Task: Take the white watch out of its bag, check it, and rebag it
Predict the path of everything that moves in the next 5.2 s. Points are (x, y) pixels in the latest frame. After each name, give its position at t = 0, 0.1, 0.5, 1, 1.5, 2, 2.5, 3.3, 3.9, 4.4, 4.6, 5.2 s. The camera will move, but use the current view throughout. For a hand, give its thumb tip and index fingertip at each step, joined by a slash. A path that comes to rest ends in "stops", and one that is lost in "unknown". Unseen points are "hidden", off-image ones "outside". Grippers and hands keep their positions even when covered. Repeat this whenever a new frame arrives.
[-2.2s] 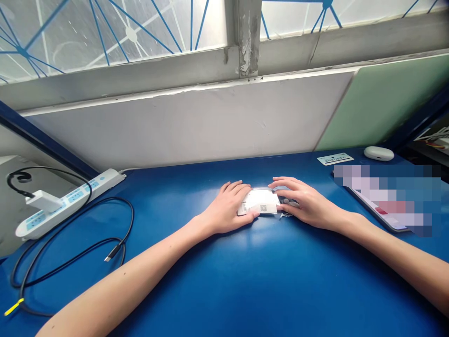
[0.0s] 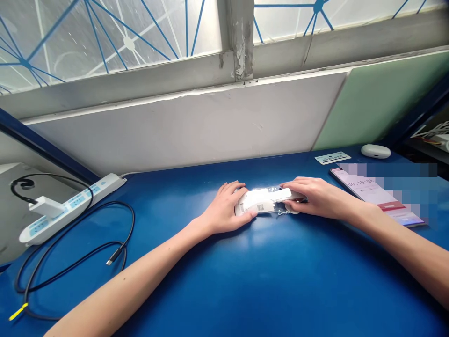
white wristwatch: (289, 195) (290, 194) (292, 184) (285, 199) (276, 165) (260, 166) (258, 168) (260, 167) (259, 169) (255, 171) (255, 167) (260, 168)
clear plastic bag with white label: (260, 201) (261, 202) (261, 204) (267, 206) (246, 200) stops
left hand: (255, 216)/(251, 195) (255, 216)/(251, 195) (258, 220)/(252, 194) (268, 214)/(266, 195) (272, 198)/(283, 211) (275, 190)/(282, 202) (273, 188)/(283, 208) (273, 188)/(282, 206) (272, 188)/(283, 212) (266, 192)/(271, 214) (263, 187)/(279, 196) (275, 197)/(285, 213)
right hand: (287, 201)/(280, 194) (289, 198)/(282, 192) (292, 189)/(286, 183) (286, 203)/(275, 198) (271, 163)/(262, 154) (254, 160)/(237, 175) (254, 157)/(236, 166) (256, 154)/(236, 160) (256, 157)/(239, 162) (255, 156)/(237, 165) (254, 153)/(247, 158) (248, 168)/(238, 165)

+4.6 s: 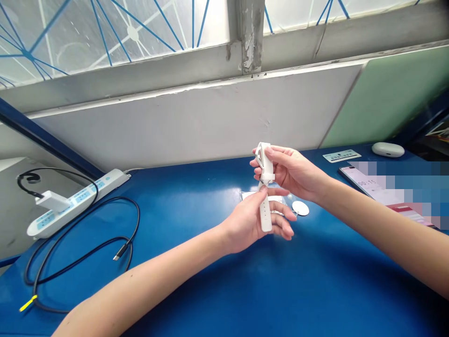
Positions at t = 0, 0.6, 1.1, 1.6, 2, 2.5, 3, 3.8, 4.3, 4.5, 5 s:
white wristwatch: (265, 164) (269, 165) (282, 154) (281, 158) (260, 172) (276, 194) (262, 177) (269, 181) stops
left hand: (273, 184)/(289, 194) (286, 194)/(295, 212) (296, 213)/(301, 206) (293, 210)/(285, 183) (280, 193)/(274, 188) (292, 207)/(307, 225) (274, 178)/(282, 197) (287, 194)/(290, 211) (286, 192)/(289, 211) (283, 192)/(288, 209) (289, 195)/(294, 213)
right hand: (264, 149)/(256, 154) (257, 165)/(246, 161) (267, 146)/(262, 141) (278, 132)/(262, 140) (260, 155)/(251, 159) (255, 160)/(242, 168) (256, 157)/(247, 166) (256, 160)/(243, 168) (267, 146)/(246, 163) (266, 147)/(243, 165) (265, 147)/(242, 167)

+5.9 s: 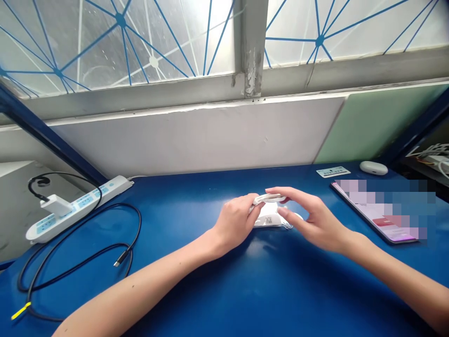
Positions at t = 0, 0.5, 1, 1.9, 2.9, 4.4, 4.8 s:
white wristwatch: (269, 198) (277, 205) (289, 202) (281, 207) hidden hidden hidden
left hand: (260, 203)/(262, 204) (268, 219)/(267, 200) (264, 222)/(268, 205) stops
right hand: (280, 210)/(269, 192) (291, 210)/(278, 205) (294, 208)/(285, 203) (290, 214)/(278, 208) (289, 223)/(278, 212) (282, 217)/(273, 207) (282, 217)/(271, 210)

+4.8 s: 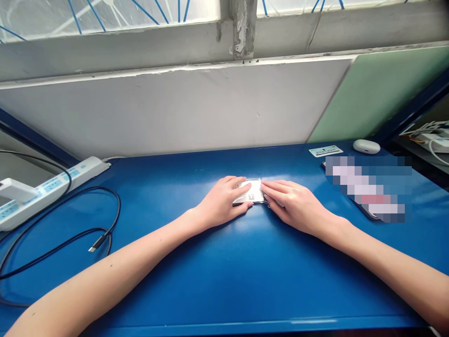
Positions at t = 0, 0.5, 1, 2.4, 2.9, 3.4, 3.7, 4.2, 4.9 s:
white wristwatch: hidden hidden hidden hidden (275, 180) (262, 191) (255, 191) stops
clear plastic bag with white label: (250, 192) (251, 192) (249, 192) (255, 189) (268, 190) (258, 203) (255, 200) stops
left hand: (250, 204)/(252, 190) (250, 203)/(253, 191) (250, 204)/(253, 189) (250, 198)/(255, 185) (250, 205)/(257, 185) (256, 231)/(260, 177) (258, 223)/(254, 180) (251, 218)/(251, 181) (250, 218)/(246, 179)
right hand: (269, 198)/(258, 192) (269, 200)/(254, 189) (271, 208)/(255, 189) (272, 187)/(260, 182) (283, 171)/(277, 174) (269, 181)/(260, 180) (260, 205)/(255, 178) (267, 221)/(259, 175) (269, 219)/(261, 173)

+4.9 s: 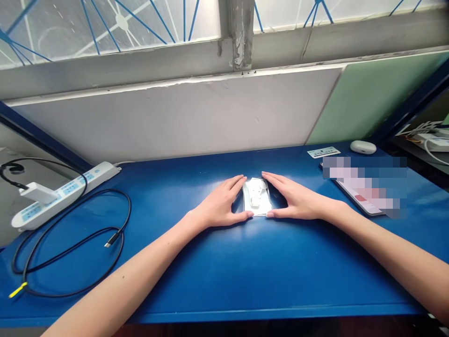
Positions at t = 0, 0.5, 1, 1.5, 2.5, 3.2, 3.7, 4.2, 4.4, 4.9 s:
clear plastic bag with white label: (257, 198) (257, 198) (257, 198) (253, 190) (254, 193) (254, 193) (254, 193) (254, 189) (254, 190) (258, 192)
left hand: (251, 216)/(248, 180) (253, 218)/(250, 180) (252, 217)/(249, 180) (248, 202)/(244, 182) (250, 208)/(244, 181) (246, 210)/(243, 181) (247, 213)/(244, 181) (237, 192)/(244, 189) (239, 195)/(245, 184) (243, 212)/(244, 177)
right hand: (270, 217)/(261, 174) (273, 217)/(262, 176) (272, 217)/(262, 176) (272, 191)/(274, 191) (272, 205)/(262, 176) (271, 204)/(263, 176) (276, 210)/(264, 174) (270, 190)/(264, 186) (272, 183)/(267, 184) (271, 181)/(268, 174)

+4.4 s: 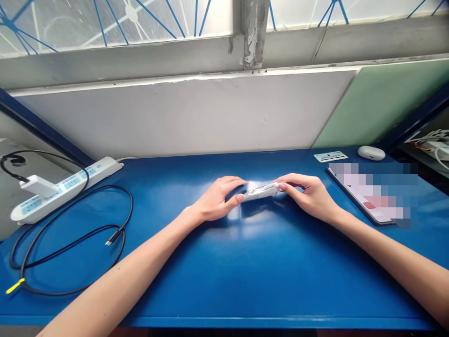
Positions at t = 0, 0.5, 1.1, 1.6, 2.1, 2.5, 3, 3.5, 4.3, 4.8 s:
left hand: (245, 197)/(250, 186) (248, 214)/(250, 178) (249, 210)/(247, 187) (249, 209)/(248, 187) (249, 208)/(248, 186) (249, 207)/(249, 186) (249, 209)/(248, 185) (250, 208)/(248, 185) (249, 209)/(248, 187) (244, 206)/(244, 184)
right hand: (279, 186)/(273, 186) (277, 184)/(274, 176) (275, 204)/(268, 181) (278, 207)/(269, 180) (275, 206)/(267, 179) (275, 207)/(267, 179) (271, 199)/(267, 181) (272, 193)/(265, 183) (279, 189)/(266, 173) (283, 187)/(273, 185)

